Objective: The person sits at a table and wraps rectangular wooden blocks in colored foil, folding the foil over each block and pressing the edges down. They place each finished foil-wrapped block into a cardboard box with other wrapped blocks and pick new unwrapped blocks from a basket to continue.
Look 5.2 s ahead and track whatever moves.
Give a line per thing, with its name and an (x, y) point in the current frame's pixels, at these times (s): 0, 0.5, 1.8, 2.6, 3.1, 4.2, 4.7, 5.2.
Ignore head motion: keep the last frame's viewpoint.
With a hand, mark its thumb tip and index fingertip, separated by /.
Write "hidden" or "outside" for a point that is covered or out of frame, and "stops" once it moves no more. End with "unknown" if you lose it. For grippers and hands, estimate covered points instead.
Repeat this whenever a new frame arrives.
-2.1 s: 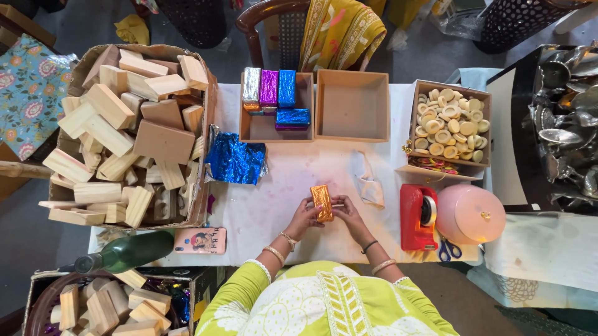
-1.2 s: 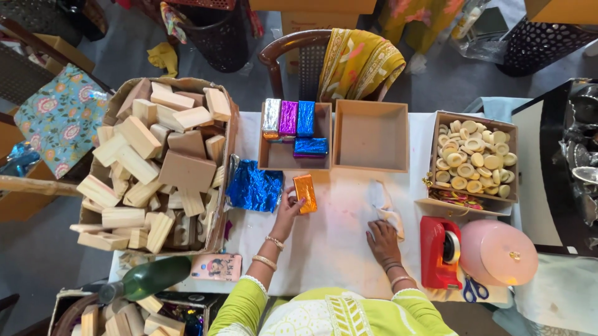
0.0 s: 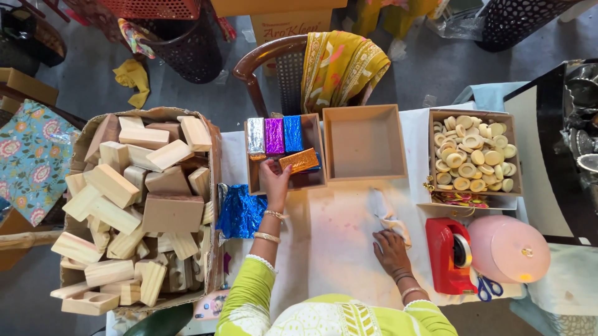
orange foil-wrapped block: (299, 161) (305, 157) (287, 154) stops
white cloth: (388, 217) (388, 217) (388, 217) (388, 217) (388, 217) (388, 217) (367, 208) (365, 203)
left hand: (290, 166)/(273, 161) (295, 160)/(281, 155) (255, 326)/(254, 318) outside outside outside outside (186, 313)/(179, 315)
right hand: (375, 244)/(374, 233) (375, 243)/(375, 233) (367, 234)/(364, 224) (363, 229)/(362, 223) (363, 231)/(363, 224) (364, 228)/(364, 218) (367, 231)/(367, 221) (377, 215)/(378, 214)

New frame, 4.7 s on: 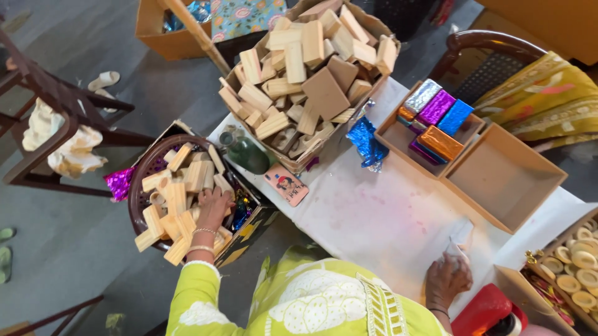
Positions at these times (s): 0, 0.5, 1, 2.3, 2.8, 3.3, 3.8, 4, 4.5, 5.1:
white cloth: (458, 245) (459, 242) (429, 226) (419, 253) (422, 264) (420, 260) (431, 254) (439, 258) (462, 282) (464, 292)
plain wooden block lid: hidden (279, 193) hidden (393, 224) (387, 232) (385, 229) (397, 239) (397, 236) (389, 229) (394, 234)
wooden block with two holes: hidden (270, 213) hidden (399, 244) stops
left hand: (234, 206)/(230, 198) (271, 186)/(265, 184) (388, 217)/(395, 211) (383, 203)/(383, 201) (392, 223)/(391, 217) (384, 214)/(389, 217) (401, 227)/(400, 229) (398, 229)/(397, 229) (383, 219)/(380, 216) (421, 223)/(427, 213)
right hand: (436, 263)/(444, 255) (454, 260)/(454, 260) (396, 232)/(411, 218) (399, 250)/(407, 239) (392, 259)/(403, 247) (394, 259)/(398, 242) (414, 255)/(422, 243) (418, 258)/(425, 249) (437, 281)/(448, 272) (430, 294)/(446, 277)

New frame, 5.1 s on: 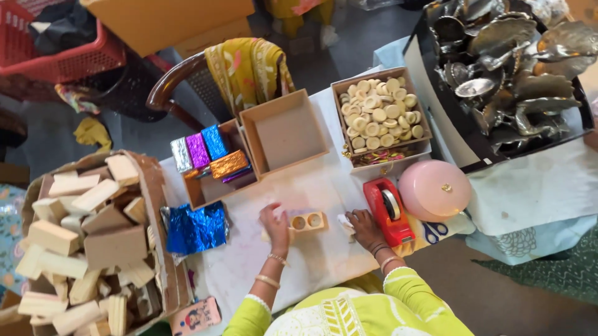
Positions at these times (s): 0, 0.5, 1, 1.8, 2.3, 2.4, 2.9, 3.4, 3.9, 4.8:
white cloth: (347, 223) (345, 227) (342, 234) (345, 235) (345, 236) (345, 237) (344, 238) (346, 238) (346, 233) (345, 206)
small round wooden cup: hidden hidden (346, 149) (313, 229) stops
small round wooden cup: hidden hidden hidden hidden hidden hidden (354, 135) (344, 154) (296, 231) (299, 225)
left hand: (285, 213)/(278, 206) (361, 137)/(364, 115) (351, 155)/(348, 140) (314, 234)/(316, 227) (345, 161)/(346, 152) (354, 146)/(353, 134) (364, 140)/(358, 130) (351, 156)/(349, 151) (301, 238)/(297, 232) (273, 242)/(257, 234)
right hand: (354, 233)/(346, 213) (352, 238)/(346, 219) (349, 244)/(343, 223) (352, 238)/(345, 225) (352, 246)/(347, 226) (352, 246)/(347, 227) (353, 244)/(346, 229) (353, 244)/(348, 228) (355, 239)/(348, 224) (355, 212)/(351, 193)

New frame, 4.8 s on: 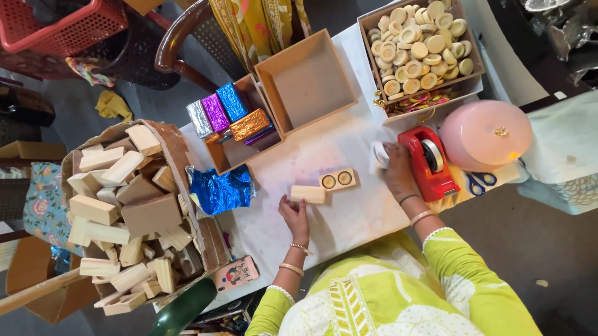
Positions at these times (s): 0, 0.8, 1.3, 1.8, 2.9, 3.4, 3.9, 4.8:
white cloth: (378, 158) (377, 153) (366, 147) (338, 176) (359, 149) stops
plain wooden block lid: (307, 194) (327, 174) (337, 187) (327, 192) (318, 185) stops
wooden block with two holes: (337, 180) (340, 182) (339, 178) hidden (323, 194) stops
left hand: (303, 200)/(286, 193) (329, 186)/(315, 162) (331, 200)/(325, 178) (333, 196)/(323, 188) (302, 269)/(293, 254) (244, 317)/(241, 315) (234, 296)/(232, 297) (230, 316)/(226, 313)
right hand: (389, 163)/(384, 143) (350, 192)/(343, 170) (368, 149)/(363, 138) (331, 190)/(324, 174) (359, 209)/(349, 194) (355, 207)/(346, 194) (358, 202)/(350, 189) (365, 191)/(358, 178)

